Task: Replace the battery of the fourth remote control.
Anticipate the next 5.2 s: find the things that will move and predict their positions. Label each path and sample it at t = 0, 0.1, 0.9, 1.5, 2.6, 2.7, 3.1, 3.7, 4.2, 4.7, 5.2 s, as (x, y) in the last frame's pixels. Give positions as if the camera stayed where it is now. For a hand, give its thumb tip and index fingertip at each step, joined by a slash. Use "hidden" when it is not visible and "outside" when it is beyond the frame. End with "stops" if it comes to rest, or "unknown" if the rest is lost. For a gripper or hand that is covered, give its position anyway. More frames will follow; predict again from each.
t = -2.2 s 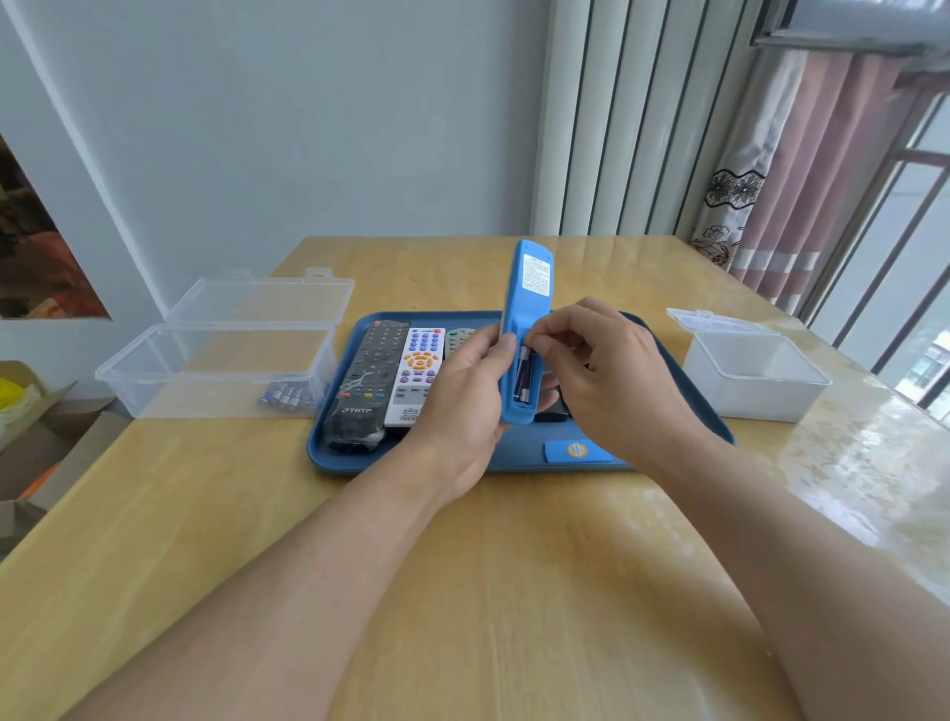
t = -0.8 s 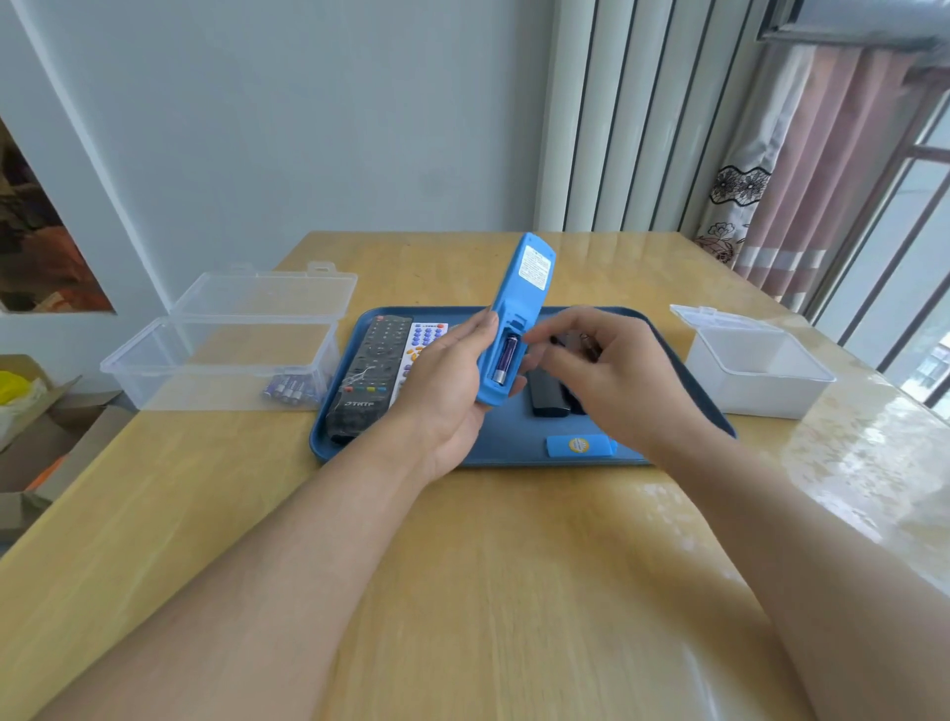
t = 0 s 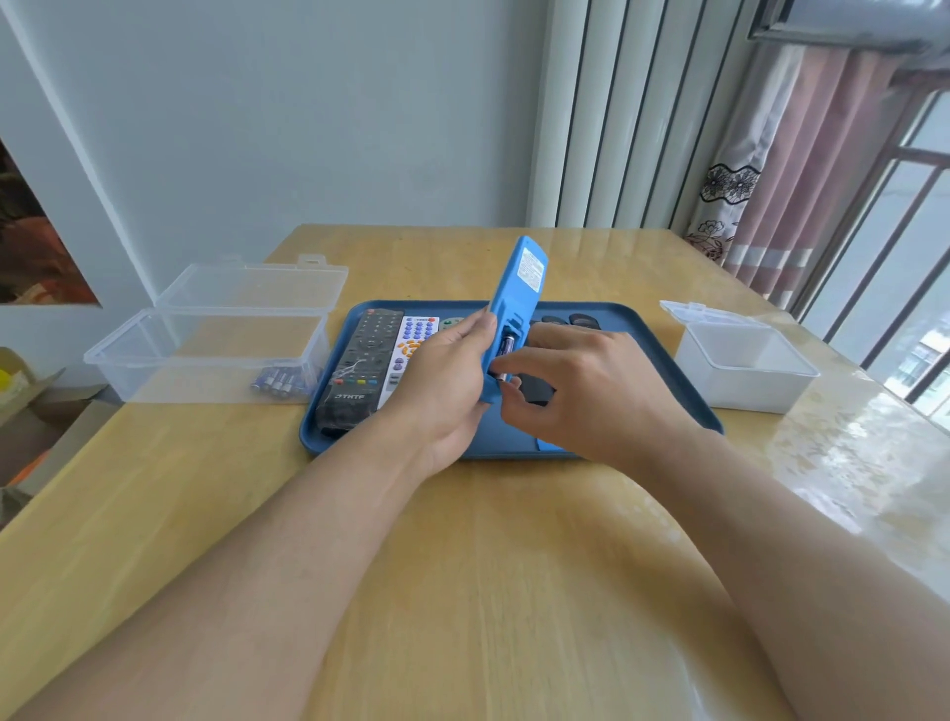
blue remote control with white face: (514, 315) (514, 319) (499, 334) (444, 295) (82, 267) (84, 268) (103, 266) (455, 268) (600, 335) stops
pair of purple batteries: (506, 357) (504, 358) (571, 326) (544, 346) (232, 351) (240, 353) (249, 379) hidden hidden hidden hidden
left hand: (490, 319)/(528, 312) (488, 321)/(525, 318) (469, 328)/(506, 335) (413, 297)/(454, 294) (73, 298)/(93, 281) (76, 298)/(95, 282) (87, 296)/(104, 276) (422, 280)/(454, 282) (569, 338)/(594, 342) stops
right hand: (514, 374)/(498, 376) (513, 375)/(498, 376) (574, 290)/(560, 301) (539, 366)/(515, 351) (254, 344)/(225, 378) (259, 332)/(231, 371) (272, 308)/(241, 344) (716, 264)/(696, 280) (754, 392)/(728, 374) (763, 377)/(747, 375) (730, 365)/(742, 360)

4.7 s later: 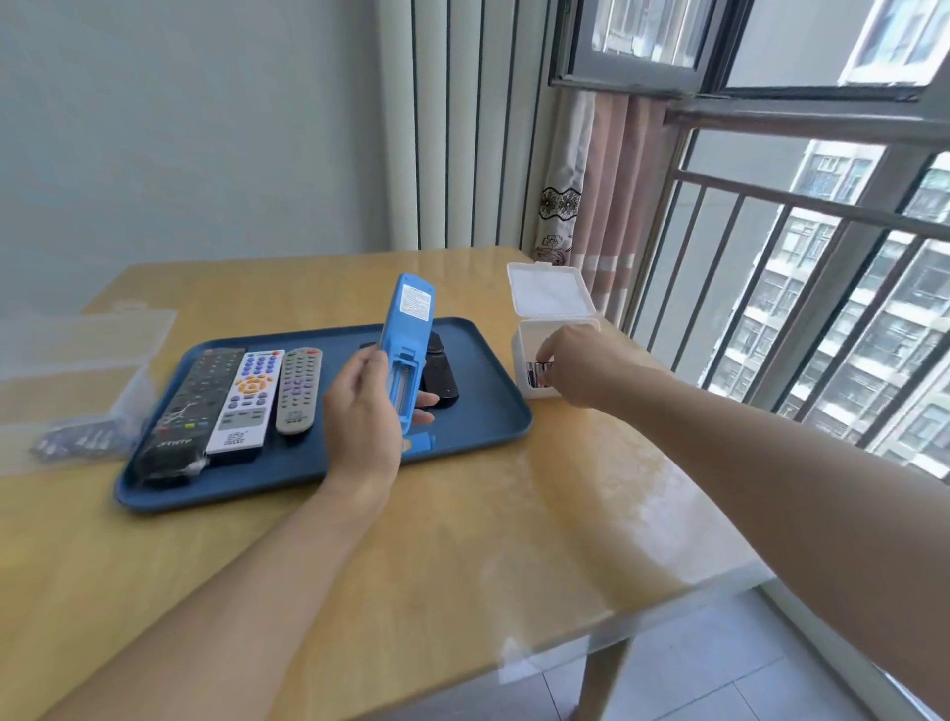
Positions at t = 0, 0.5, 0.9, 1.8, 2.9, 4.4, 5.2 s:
blue remote control with white face: (407, 351) (407, 350) (390, 342) (376, 336) (347, 351) (324, 350) (325, 349)
black and silver battery: hidden hidden hidden hidden (344, 368) (329, 387) (325, 375)
black and silver battery: hidden hidden hidden hidden (398, 351) (369, 336) (359, 342)
left hand: (378, 355)/(409, 362) (380, 352)/(411, 357) (364, 348)/(394, 352) (345, 347)/(382, 340) (327, 345)/(355, 347) (318, 357)/(339, 348) (335, 365)/(348, 340)
right hand: (563, 367)/(555, 367) (542, 361)/(553, 355) (549, 351)/(559, 356) (543, 314)/(534, 318) (351, 356)/(354, 346) (363, 343)/(367, 340) (363, 338)/(368, 332)

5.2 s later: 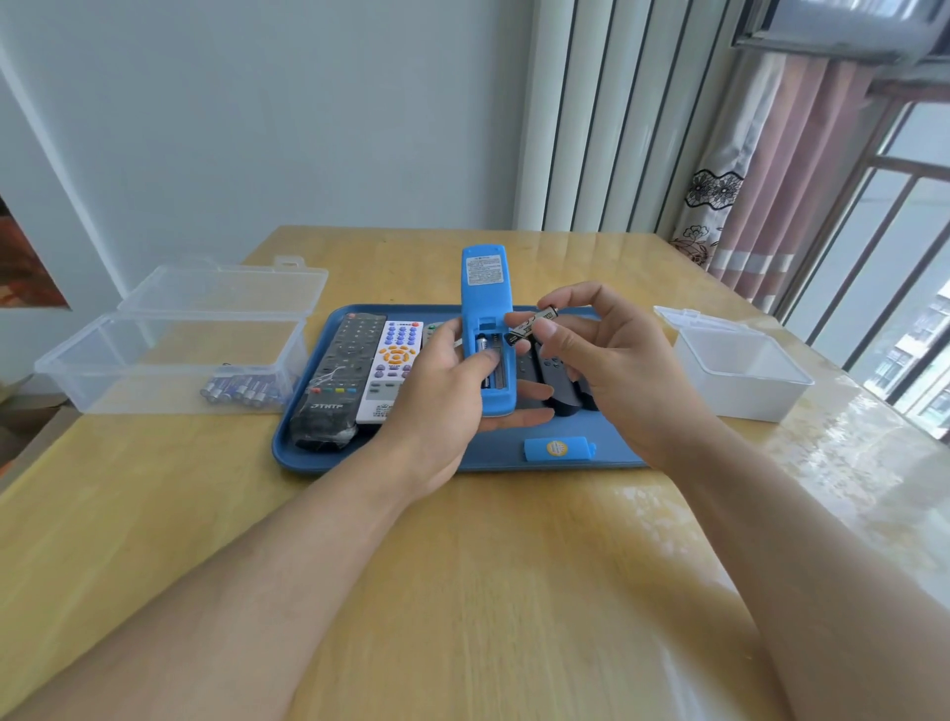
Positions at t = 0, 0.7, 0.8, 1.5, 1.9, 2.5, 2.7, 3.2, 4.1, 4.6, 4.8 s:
blue remote control with white face: (487, 327) (484, 326) (482, 323) (464, 312) (483, 312) (489, 313) (470, 313) (478, 312) (482, 319) (513, 332) (514, 339)
blue battery cover: (560, 449) (560, 449) (560, 449) (560, 449) (560, 449) (560, 449) (560, 449) (560, 449) (549, 338) (545, 326) (543, 333)
black and silver battery: (482, 357) (484, 363) (485, 364) (477, 340) (480, 346) (484, 354) (486, 357) (494, 358) (488, 364) (508, 376) (508, 383)
black and silver battery: (531, 324) (519, 332) (515, 335) (499, 353) (506, 352) (507, 354) (495, 353) (503, 353) (497, 363) (518, 377) (519, 385)
left hand: (496, 347)/(511, 320) (472, 334)/(502, 315) (478, 336)/(493, 312) (491, 335)/(488, 313) (494, 339)/(507, 317) (493, 334)/(508, 318) (480, 328)/(491, 317) (485, 328)/(497, 316) (489, 330)/(495, 308) (505, 327)/(530, 313) (505, 332)/(534, 319)
right hand: (540, 320)/(541, 313) (524, 337)/(544, 334) (517, 343)/(544, 343) (502, 370)/(508, 349) (501, 377)/(530, 351) (497, 378)/(538, 371) (502, 374)/(519, 365) (504, 366)/(528, 363) (540, 349)/(546, 348) (548, 314)/(546, 300) (550, 310)/(545, 274)

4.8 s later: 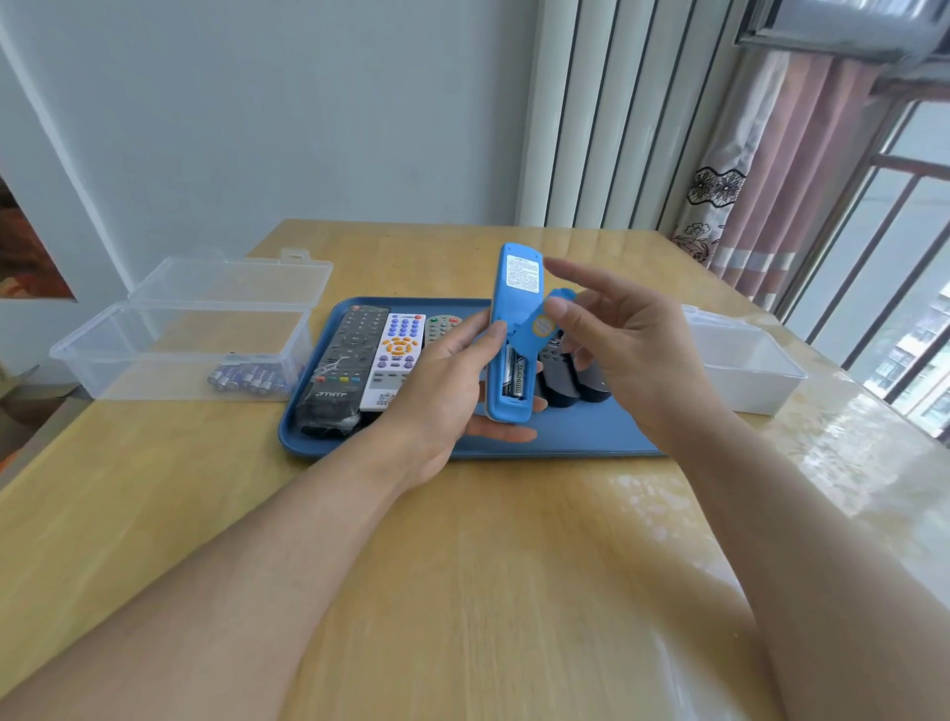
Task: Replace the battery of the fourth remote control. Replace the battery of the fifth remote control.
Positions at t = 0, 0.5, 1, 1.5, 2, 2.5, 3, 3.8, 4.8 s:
blue remote control with white face: (514, 330) (512, 330) (524, 324) (525, 314) (465, 329) (485, 344) (498, 336) (489, 343) (487, 389)
blue battery cover: (542, 324) (520, 368) (525, 365) (509, 364) hidden hidden hidden hidden hidden
slim black remote control: (532, 386) (532, 386) (532, 386) (532, 386) (532, 386) (532, 386) (532, 386) (532, 386) (512, 368)
left hand: (505, 323)/(533, 311) (502, 323)/(534, 316) (500, 322)/(529, 307) (500, 312)/(526, 272) (478, 351)/(464, 301) (497, 378)/(476, 347) (508, 394)/(504, 350) (500, 363)/(482, 369) (484, 365)/(480, 349)
right hand: (549, 302)/(545, 267) (518, 340)/(528, 325) (516, 340)/(560, 321) (519, 333)/(545, 323) (529, 365)/(524, 338) (516, 390)/(514, 347) (522, 396)/(502, 357) (518, 394)/(500, 361) (480, 426)/(543, 408)

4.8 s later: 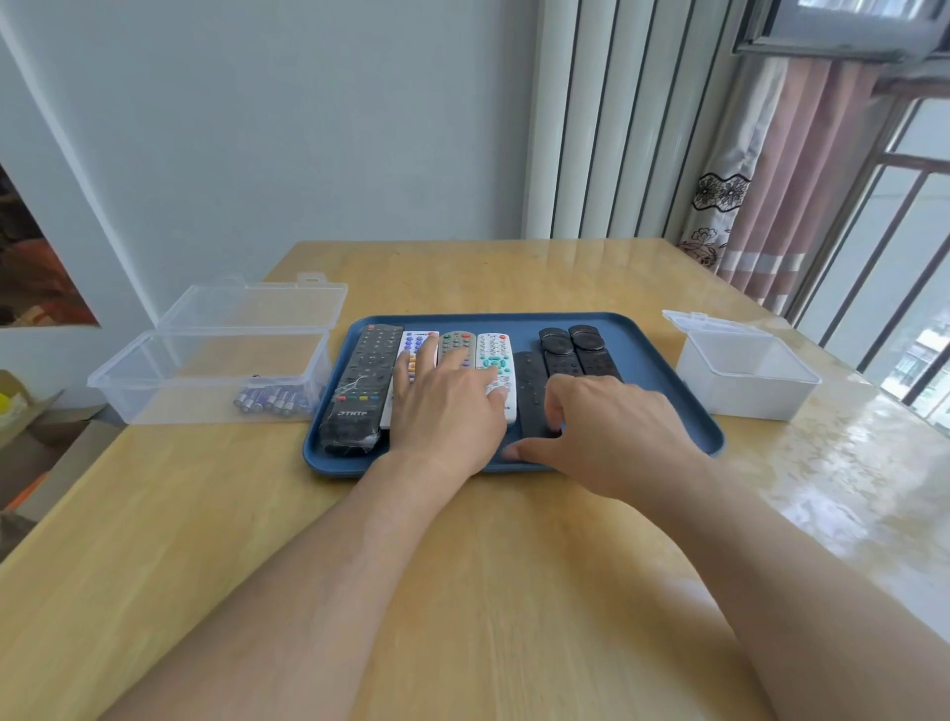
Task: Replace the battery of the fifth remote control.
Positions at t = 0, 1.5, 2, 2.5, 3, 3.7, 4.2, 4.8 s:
slim black remote control: (531, 389) (480, 324) (478, 333) (468, 328) (442, 294) (476, 326) (489, 330) (503, 332)
black battery cover: hidden (539, 341) (541, 352) (542, 351) (538, 364) (549, 452) stops
pair of dark purple batteries: hidden hidden hidden hidden (493, 349) (487, 383) (497, 389) (503, 397)
left hand: (498, 380)/(494, 364) (508, 336)/(493, 325) (514, 351)/(497, 337) (512, 345)/(493, 333) (468, 305)/(469, 317) (457, 310)/(491, 320) (473, 315)/(504, 330) (494, 323)/(510, 337)
right hand: (497, 441)/(558, 421) (544, 324)/(544, 357) (545, 333)/(536, 360) (541, 334)/(544, 335) (540, 350)/(557, 358) (528, 374)/(544, 374) (490, 417)/(483, 365) (493, 429)/(503, 377)

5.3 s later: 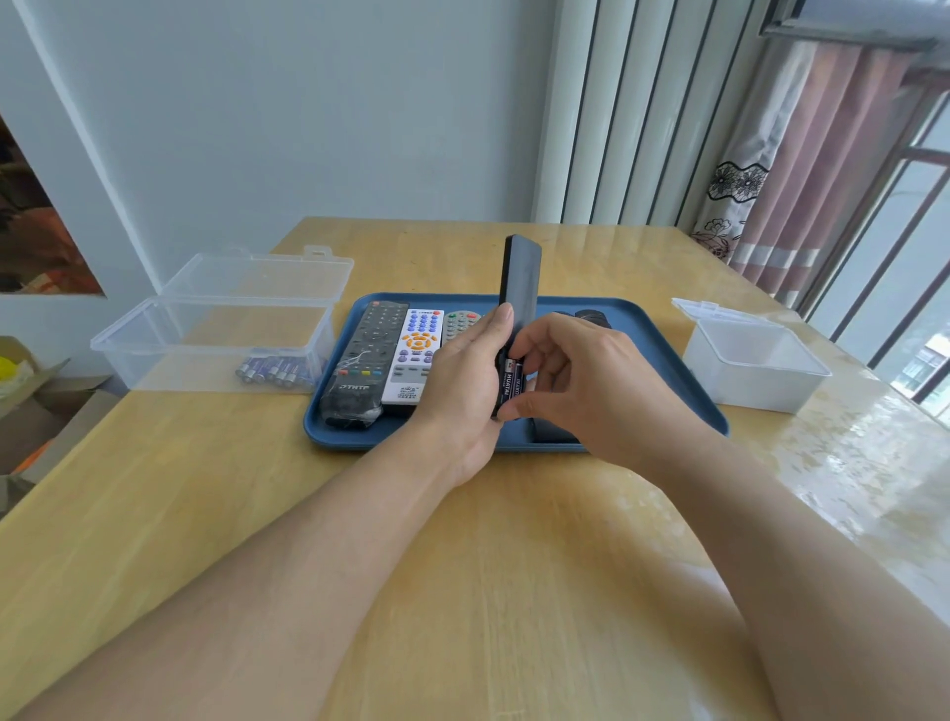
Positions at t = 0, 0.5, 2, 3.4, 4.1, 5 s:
slim black remote control: (517, 318) (518, 319) (501, 313) (503, 323) (501, 322) (471, 328)
pair of dark purple batteries: (511, 382) (512, 381) (487, 366) (495, 368) (496, 361) (595, 347)
left hand: (510, 310)/(533, 318) (512, 314)/(538, 322) (498, 284)/(523, 308) (505, 289)/(532, 316) (502, 291)/(529, 324) (527, 326)/(505, 332)
right hand: (496, 416)/(512, 362) (496, 414)/(512, 361) (508, 378)/(498, 381) (508, 381)/(489, 360) (507, 377)/(489, 382) (591, 310)/(569, 313)

